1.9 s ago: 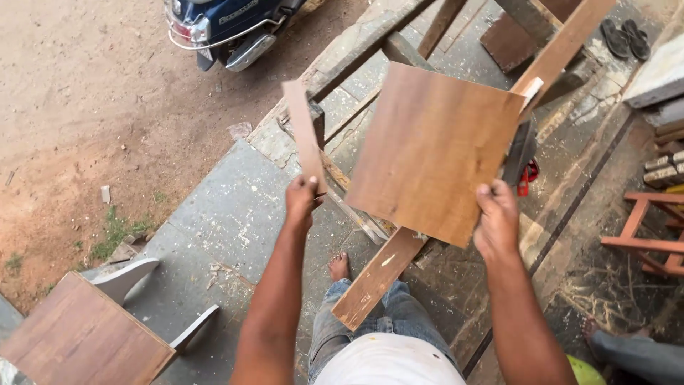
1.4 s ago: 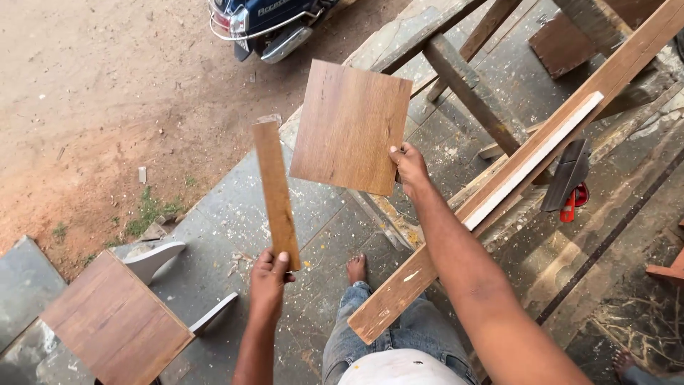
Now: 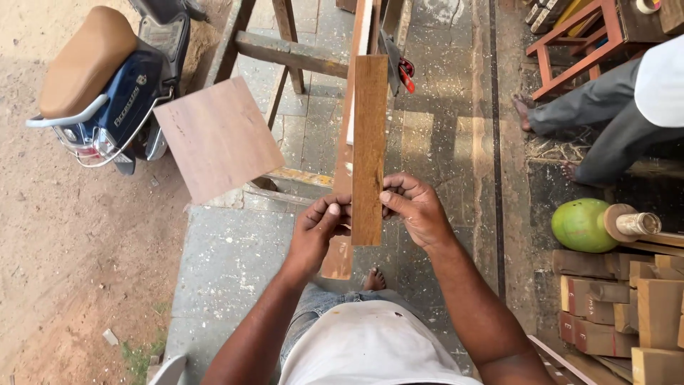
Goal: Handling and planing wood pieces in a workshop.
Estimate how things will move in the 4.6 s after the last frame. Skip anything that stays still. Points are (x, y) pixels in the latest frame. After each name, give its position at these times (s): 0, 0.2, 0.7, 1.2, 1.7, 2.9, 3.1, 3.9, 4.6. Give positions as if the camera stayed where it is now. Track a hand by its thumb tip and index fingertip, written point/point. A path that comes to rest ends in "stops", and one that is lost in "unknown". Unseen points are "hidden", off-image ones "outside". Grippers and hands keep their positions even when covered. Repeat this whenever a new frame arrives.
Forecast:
narrow wood-grain laminate strip: (369, 150) (332, 144) (307, 122) (331, 108) (358, 80) (358, 85) (358, 85) (360, 81) (359, 70)
left hand: (336, 205)/(351, 199) (306, 199)/(311, 191) (277, 176)/(280, 169) (311, 148)/(313, 144) (348, 110)/(346, 107) (357, 102)/(366, 50) (358, 103)/(368, 51) (360, 101)/(367, 53) (355, 108)/(366, 50)
right hand: (386, 195)/(384, 185) (345, 189)/(343, 181) (313, 173)/(312, 165) (335, 160)/(336, 155) (361, 116)/(364, 114) (361, 121)/(363, 120) (361, 123)/(363, 120) (362, 117)/(363, 116) (382, 72)/(398, 56)

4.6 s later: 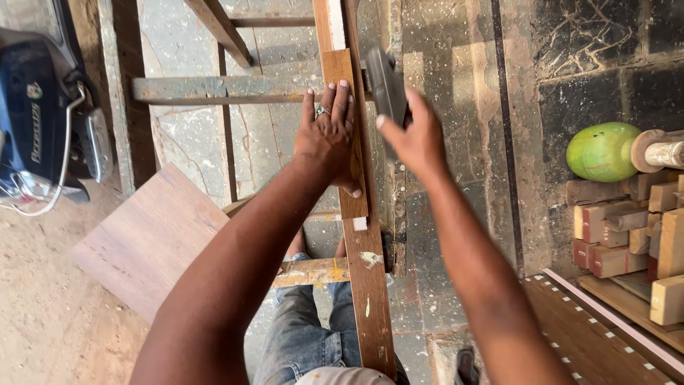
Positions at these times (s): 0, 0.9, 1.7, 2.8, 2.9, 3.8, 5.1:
narrow wood-grain laminate strip: (348, 135) (346, 130) (342, 120) (344, 127) (344, 126) (344, 127) (342, 119)
metal hand plane with red handle: (388, 91) (372, 138) (381, 233) (364, 59) (363, 40) (363, 47) (376, 165)
left hand: (357, 199)/(350, 95) (358, 204)/(353, 110) (359, 198)/(351, 105) (360, 198)/(353, 110) (361, 196)/(354, 107) (360, 200)/(356, 109) (368, 182)/(354, 104)
right hand: (382, 122)/(400, 85) (359, 153)/(378, 108) (373, 245)/(387, 209) (354, 78)/(371, 41) (353, 49)/(371, 10) (354, 59)/(370, 21) (368, 161)/(379, 125)

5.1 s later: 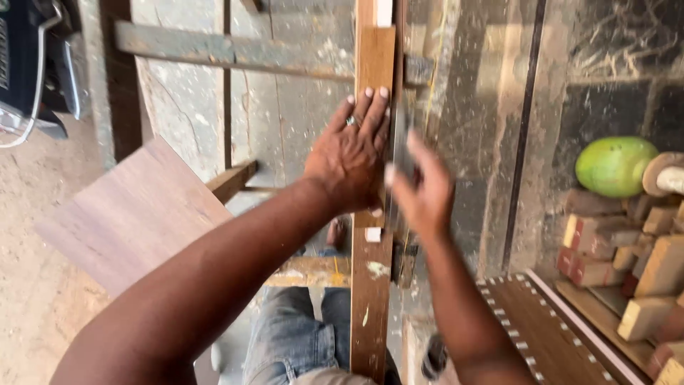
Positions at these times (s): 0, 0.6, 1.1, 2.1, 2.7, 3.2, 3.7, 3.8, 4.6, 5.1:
narrow wood-grain laminate strip: (373, 120) (376, 139) (375, 136) (373, 133) (373, 131) (375, 133) (377, 133) (376, 137) (361, 119) (388, 223)
metal hand plane with red handle: (402, 176) (413, 30) (412, 31) (408, 67) (412, 42) (412, 36) (411, 32) (413, 36) (414, 58) (414, 58)
left hand: (392, 198)/(391, 104) (379, 219)/(391, 107) (380, 194)/(389, 104) (376, 194)/(383, 82) (381, 192)/(383, 93) (381, 195)/(389, 96) (380, 195)/(382, 93) (383, 198)/(388, 86) (384, 156)/(351, 134) (377, 285)/(349, 240)
right hand: (392, 170)/(414, 132) (404, 24)/outside (407, 31)/outside (399, 83)/(430, 33) (402, 63)/(430, 12) (406, 49)/outside (425, 32)/outside (421, 36)/outside (405, 119)/(430, 110) (426, 171)/(413, 164)

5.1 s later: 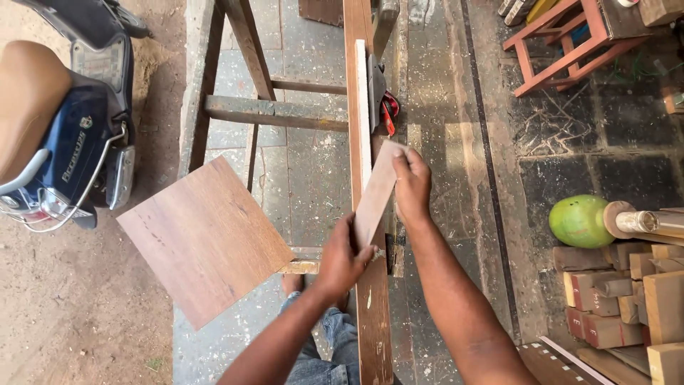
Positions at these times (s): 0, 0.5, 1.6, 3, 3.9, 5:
square wood-grain laminate sheet: (206, 240) (206, 240) (206, 240) (200, 240) (349, 139) outside
narrow wood-grain laminate strip: (377, 195) (381, 215) (291, 214) (443, 315) outside outside
left hand: (374, 247)/(351, 213) (372, 260)/(358, 238) (289, 234)/(284, 224) (180, 299)/(183, 285) (378, 243)/(371, 231) outside
right hand: (397, 154)/(389, 152) (412, 165)/(402, 167) (373, 120)/(395, 98) (446, 318)/(445, 307) outside outside

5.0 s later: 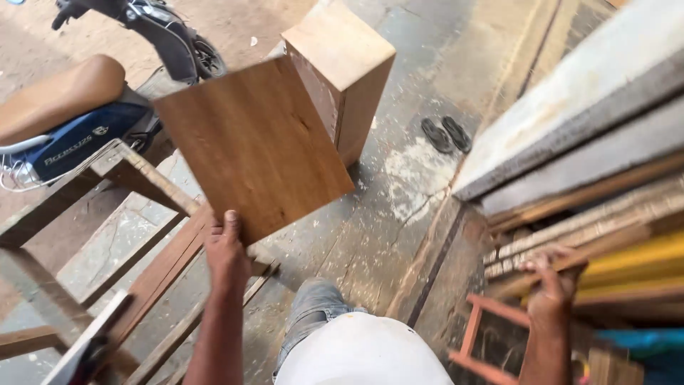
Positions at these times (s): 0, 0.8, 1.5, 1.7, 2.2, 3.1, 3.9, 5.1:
square wood-grain laminate sheet: (254, 148) (334, 62) (341, 36) (341, 36) (339, 23) (335, 8) (335, 45) (361, 43)
narrow wood-grain laminate strip: (566, 262) (465, 7) outside outside (363, 5) (392, 3) (325, 65) (296, 49)
left hand: (232, 212)/(236, 202) (316, 96)/(307, 99) (333, 71)/(323, 80) (335, 71)/(322, 80) (333, 62)/(317, 65) (312, 33)/(304, 34) (322, 68)/(324, 73) (290, 51)/(291, 53)
right hand: (541, 261)/(558, 252) (456, 17)/(457, 8) outside outside (365, 5)/(360, 6) outside/(385, 2) (298, 29)/(272, 20) (396, 29)/(399, 34)

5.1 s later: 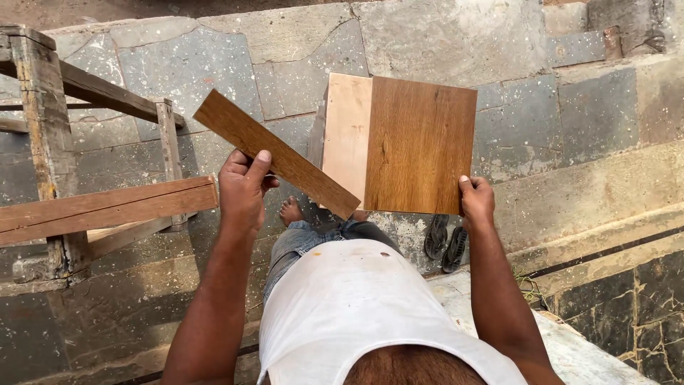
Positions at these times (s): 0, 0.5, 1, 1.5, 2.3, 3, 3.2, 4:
square wood-grain laminate sheet: (420, 147) (428, 119) (435, 106) (384, 100) (413, 123) (404, 142) stops
narrow wood-grain laminate strip: (277, 153) (298, 170) (304, 191) (271, 175) (281, 163) (320, 159) (329, 151) (299, 157)
left hand: (264, 152)/(267, 150) (297, 162)/(301, 135) (302, 192)/(314, 154) (251, 159)/(267, 135) (265, 145)/(274, 137) (301, 151)/(309, 154) (316, 163)/(322, 141) (298, 164)/(296, 153)
right hand: (463, 176)/(464, 179) (477, 171)/(475, 170) (490, 173)/(486, 168) (455, 196)/(483, 155) (464, 179)/(480, 163) (394, 199)/(385, 161) (375, 205)/(364, 174) (436, 150)/(461, 126)

